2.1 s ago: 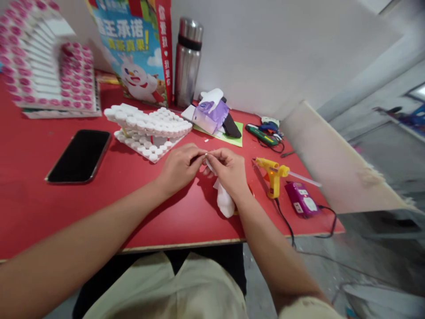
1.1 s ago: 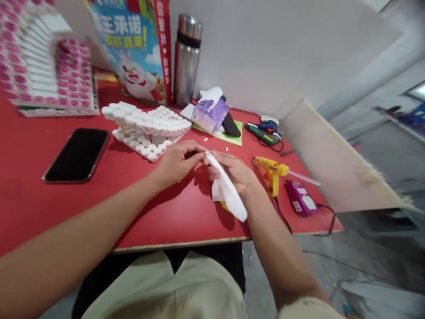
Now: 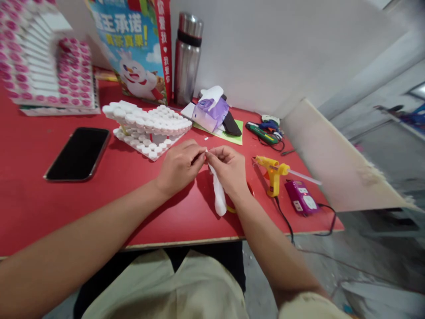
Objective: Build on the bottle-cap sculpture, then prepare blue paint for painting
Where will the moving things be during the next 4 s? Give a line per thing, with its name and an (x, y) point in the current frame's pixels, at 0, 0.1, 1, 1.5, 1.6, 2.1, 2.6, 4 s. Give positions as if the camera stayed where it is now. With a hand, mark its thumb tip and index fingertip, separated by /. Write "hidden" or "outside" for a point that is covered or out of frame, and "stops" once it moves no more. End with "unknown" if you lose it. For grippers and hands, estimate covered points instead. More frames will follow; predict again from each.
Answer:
white tissue paper strip: (218, 188) (218, 188) (224, 187) (222, 179) (222, 181) (218, 183) (224, 183) (217, 175)
left hand: (203, 153)/(207, 155) (204, 154)/(208, 154) (211, 155)/(209, 162) (208, 151)/(206, 152) (208, 152)/(206, 153) (205, 152)/(208, 156) (212, 157)/(210, 156) (210, 152)/(209, 152)

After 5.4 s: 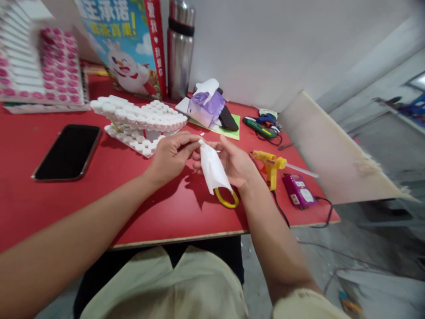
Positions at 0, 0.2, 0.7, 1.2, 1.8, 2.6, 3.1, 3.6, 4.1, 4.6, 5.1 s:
left hand: (201, 144)/(206, 147) (202, 145)/(206, 150) (200, 145)/(202, 150) (201, 147)/(208, 146) (207, 151)/(209, 150) (203, 145)/(205, 147) (202, 145)/(204, 147) (204, 149)/(212, 148) (207, 150)/(210, 152) (203, 147)/(208, 148) (204, 147)/(207, 150)
right hand: (217, 129)/(201, 148) (209, 140)/(199, 149) (201, 147)/(203, 146) (201, 147)/(204, 153) (203, 151)/(207, 155) (199, 149)/(202, 146) (201, 149)/(201, 156) (204, 147)/(202, 160) (204, 151)/(202, 158) (221, 130)/(203, 148) (210, 146)/(204, 149)

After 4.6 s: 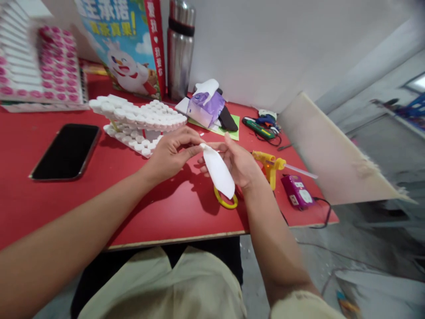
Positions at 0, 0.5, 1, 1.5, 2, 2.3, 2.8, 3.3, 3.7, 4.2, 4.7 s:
white tissue paper strip: (218, 171) (220, 173) (217, 166) (218, 160) (215, 161) (214, 166) (214, 165) (215, 168) (216, 161) (213, 155) (213, 155)
right hand: (221, 131)/(203, 148) (209, 146)/(203, 149) (202, 148)/(208, 151) (210, 138)/(213, 150) (202, 147)/(206, 152) (202, 146)/(206, 153) (205, 146)/(205, 152) (202, 151)/(205, 157) (216, 130)/(202, 146) (203, 149)/(205, 154) (204, 147)/(206, 154)

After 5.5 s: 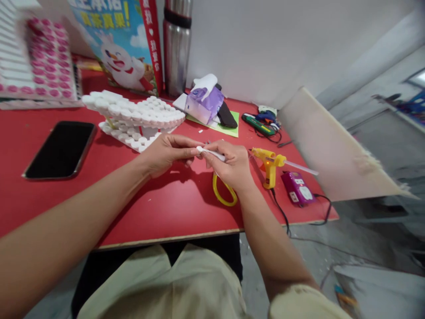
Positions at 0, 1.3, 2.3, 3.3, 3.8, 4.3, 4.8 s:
left hand: (203, 153)/(204, 148) (201, 143)/(203, 144) (205, 142)/(204, 143) (206, 149)/(207, 147) (202, 145)/(204, 148) stops
right hand: (201, 151)/(201, 157) (211, 135)/(203, 146) (203, 143)/(203, 150) (204, 147)/(204, 155) (201, 149)/(201, 157) (213, 128)/(201, 148) (204, 145)/(198, 142)

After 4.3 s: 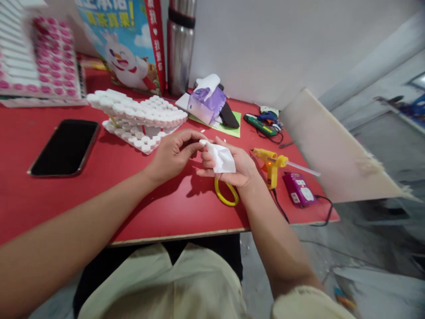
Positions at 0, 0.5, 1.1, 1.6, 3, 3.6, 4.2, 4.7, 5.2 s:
white tissue paper strip: (220, 157) (211, 154) (209, 150) (213, 153) (216, 158) (212, 154) (208, 147) (202, 150) (207, 146)
left hand: (205, 142)/(207, 144) (205, 142)/(205, 145) (203, 143)/(206, 144) (208, 147)/(208, 146) (204, 148)/(206, 146) (207, 146)/(204, 145) (210, 147)/(200, 145) (209, 154)/(198, 149) (207, 148)/(208, 146)
right hand: (215, 128)/(203, 148) (206, 145)/(201, 142) (204, 148)/(204, 155) (208, 148)/(208, 154) (216, 137)/(199, 144) (207, 147)/(200, 146) (206, 146)/(201, 152) (204, 150)/(198, 155) (205, 145)/(200, 151)

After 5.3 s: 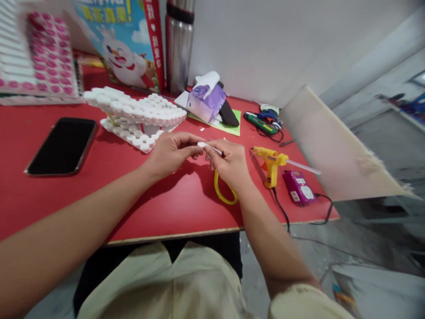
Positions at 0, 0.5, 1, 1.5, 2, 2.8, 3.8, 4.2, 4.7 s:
right hand: (204, 145)/(199, 151) (226, 122)/(198, 140) (208, 138)/(205, 148) (206, 144)/(205, 151) (204, 149)/(199, 153) (202, 145)/(201, 154) (207, 142)/(204, 149) (204, 143)/(203, 153) (207, 150)/(198, 153)

